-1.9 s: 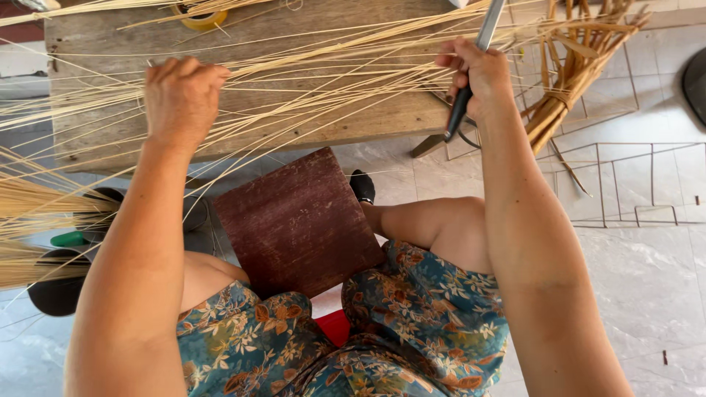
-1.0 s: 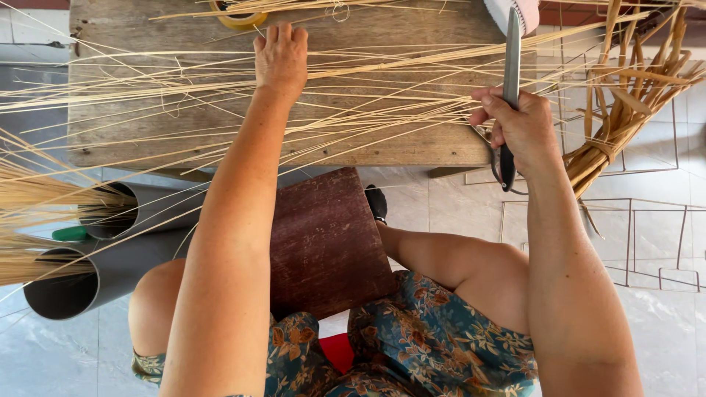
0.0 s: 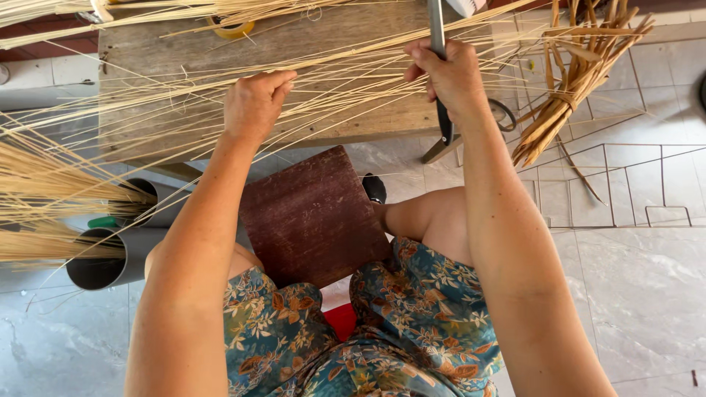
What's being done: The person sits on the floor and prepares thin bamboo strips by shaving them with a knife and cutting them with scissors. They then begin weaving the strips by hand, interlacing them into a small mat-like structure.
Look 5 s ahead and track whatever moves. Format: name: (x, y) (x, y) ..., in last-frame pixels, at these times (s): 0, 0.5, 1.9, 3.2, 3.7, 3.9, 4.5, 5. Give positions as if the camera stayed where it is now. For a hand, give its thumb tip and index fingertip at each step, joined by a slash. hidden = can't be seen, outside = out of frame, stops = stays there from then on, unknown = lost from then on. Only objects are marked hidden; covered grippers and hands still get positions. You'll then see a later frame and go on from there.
black-handled knife: (439, 55) (428, 60) (450, 61) (402, 178) (400, 234) (404, 233) (487, 206) (374, 274)
single thin bamboo strip: (314, 63) (311, 61) (268, 110) (324, 209) (356, 233) (354, 237) (387, 237) (374, 237)
left hand: (294, 85)/(296, 79) (280, 65)/(279, 65) (152, 188)/(152, 179) (199, 303)/(211, 284) (285, 283)/(299, 283) (269, 300)/(284, 299) (226, 323)/(242, 318) (292, 295)/(309, 297)
right hand: (415, 50)/(409, 50) (413, 41)/(405, 52) (444, 40)/(441, 38) (393, 173)/(386, 152) (391, 228)/(387, 204) (399, 226)/(399, 201) (492, 195)/(493, 174) (383, 278)/(371, 239)

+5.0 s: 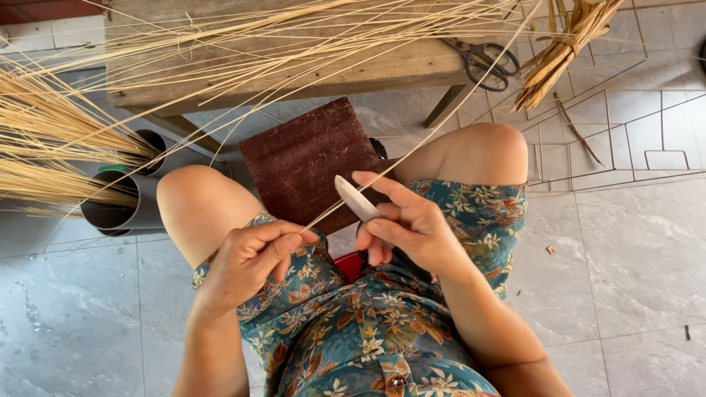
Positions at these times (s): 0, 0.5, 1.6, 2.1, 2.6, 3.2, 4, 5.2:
black-handled knife: (373, 217) (425, 183) (487, 165) (412, 192) (520, 151) (451, 174) (386, 206) (323, 220)
single thin bamboo strip: (373, 182) (381, 192) (381, 173) (380, 181) (360, 160) (379, 180) (391, 182) (313, 167)
left hand: (294, 239)/(310, 242) (274, 258)/(288, 269) (295, 229)/(308, 234) (302, 227)/(315, 237) (286, 221)/(300, 229) (310, 225)/(324, 228) (339, 214)/(348, 211) (258, 234)/(270, 224)
right hand: (381, 220)/(370, 184) (419, 180)/(417, 166) (481, 163)/(479, 127) (407, 186)/(407, 155) (511, 146)/(518, 117) (442, 172)/(444, 140) (391, 204)/(387, 175) (323, 224)/(307, 194)

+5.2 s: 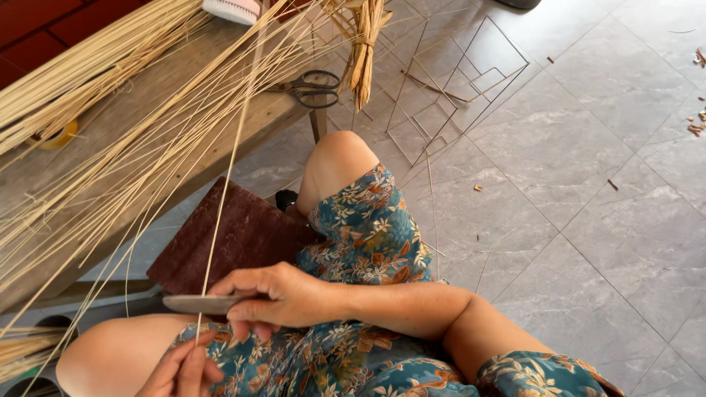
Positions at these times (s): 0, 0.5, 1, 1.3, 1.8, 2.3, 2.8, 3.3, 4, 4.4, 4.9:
black-handled knife: (234, 304) (311, 204) (308, 227) (293, 257) (303, 266) (294, 286) (317, 314) (311, 223) (308, 263) (307, 264) (322, 236)
single thin bamboo strip: (212, 259) (280, 232) (277, 248) (276, 240) (261, 242) (270, 253) (264, 242) (269, 239) (272, 238) (270, 239) (269, 243)
left hand: (203, 350)/(212, 332) (251, 307)/(261, 293) (259, 303)/(265, 290) (257, 297)/(259, 284) (246, 294)/(242, 280) (253, 294)/(251, 278) (255, 290)/(257, 272) (256, 290)/(252, 274) (260, 284)/(252, 270) (247, 265)/(243, 265) (179, 314)/(191, 311)
right hand: (234, 310)/(205, 292) (304, 211)/(285, 195) (301, 233)/(284, 213) (294, 262)/(273, 241) (307, 274)/(271, 217) (300, 293)/(260, 273) (324, 312)/(282, 305) (311, 227)/(287, 193) (304, 263)/(268, 238) (305, 261)/(271, 241) (320, 229)/(286, 203)

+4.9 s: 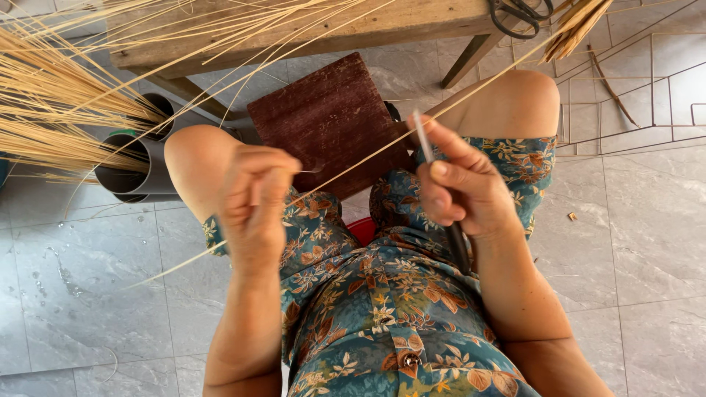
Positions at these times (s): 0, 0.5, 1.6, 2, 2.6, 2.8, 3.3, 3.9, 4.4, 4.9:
black-handled knife: (435, 176) (450, 159) (444, 146) (460, 132) (387, 178) (410, 161) (457, 130) (420, 147) (422, 27) (413, 6)
single thin bamboo strip: (381, 151) (389, 145) (408, 147) (415, 144) (406, 126) (416, 124) (420, 124) (393, 86) (293, 94) (308, 107)
left hand: (279, 167)/(288, 171) (325, 194)/(328, 178) (334, 207)/(346, 208) (333, 209)/(348, 216) (344, 199)/(358, 199) (343, 201)/(358, 202) (294, 189)/(301, 163) (274, 123)/(287, 116) (271, 80)/(282, 71) (298, 93)/(311, 88)
right hand: (439, 170)/(420, 122) (452, 154)/(440, 102) (432, 147)/(430, 121) (450, 130)/(443, 111) (393, 176)/(385, 151) (410, 155)/(403, 135) (460, 116)/(453, 94) (411, 134)/(398, 126) (406, 26)/(401, 18) outside

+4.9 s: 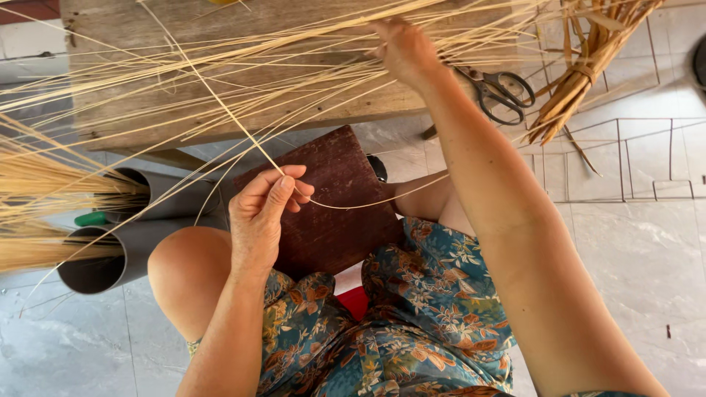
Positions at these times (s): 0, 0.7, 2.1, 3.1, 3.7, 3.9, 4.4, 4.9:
black-handled knife: (400, 92) (387, 64) (387, 64) (387, 64) (387, 64) (387, 64) (431, 71) (401, 259)
black metal scissors: (492, 89) (480, 84) (457, 209) (502, 105) (481, 94) (491, 93) stops
single thin bamboo strip: (298, 192) (329, 206) (350, 230) (379, 208) (369, 186) (358, 184) (340, 168) (343, 185)
left hand: (288, 180)/(300, 171) (319, 179)/(331, 174) (357, 203)/(361, 192) (338, 187)/(341, 181) (311, 157)/(312, 152) (283, 147)/(283, 144) (221, 140)/(226, 142) (233, 184)/(236, 181)
right hand: (382, 48)/(373, 34) (491, 92)/(501, 72) (454, 229)/(468, 165) (501, 117)/(509, 93) (458, 68)/(467, 41) (422, 85)/(422, 61) (454, 65)/(450, 65) (409, 237)/(400, 213)

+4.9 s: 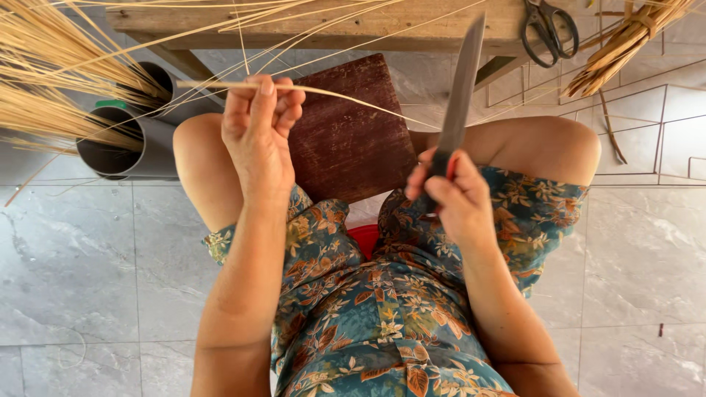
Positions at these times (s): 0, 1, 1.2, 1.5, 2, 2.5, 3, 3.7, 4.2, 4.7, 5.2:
black-handled knife: (450, 138) (359, 216) (375, 222) (374, 237) (410, 225) (402, 253) (417, 241) (420, 250) (483, 226) (439, 226) (439, 231)
single thin bamboo strip: (375, 107) (379, 140) (411, 134) (406, 156) (414, 149) (410, 137) (415, 134) (414, 159) (404, 171) (412, 161) (408, 164)
left hand: (263, 85)/(266, 84) (196, 233)/(203, 228) (253, 245)/(270, 246) (307, 219)/(302, 192) (359, 211)/(370, 194) (351, 215)/(360, 196) (344, 211)/(352, 194) (328, 237)/(342, 228) (278, 259)/(292, 244) (312, 236)/(327, 230) (323, 237)/(335, 219)
right hand: (436, 172)/(427, 150) (354, 194)/(341, 147) (369, 194)/(356, 146) (370, 212)/(354, 164) (392, 204)/(373, 166) (380, 225)/(391, 146) (392, 213)/(397, 154) (401, 224)/(395, 168) (431, 187)/(422, 152) (403, 204)/(391, 171) (402, 206)/(387, 175)

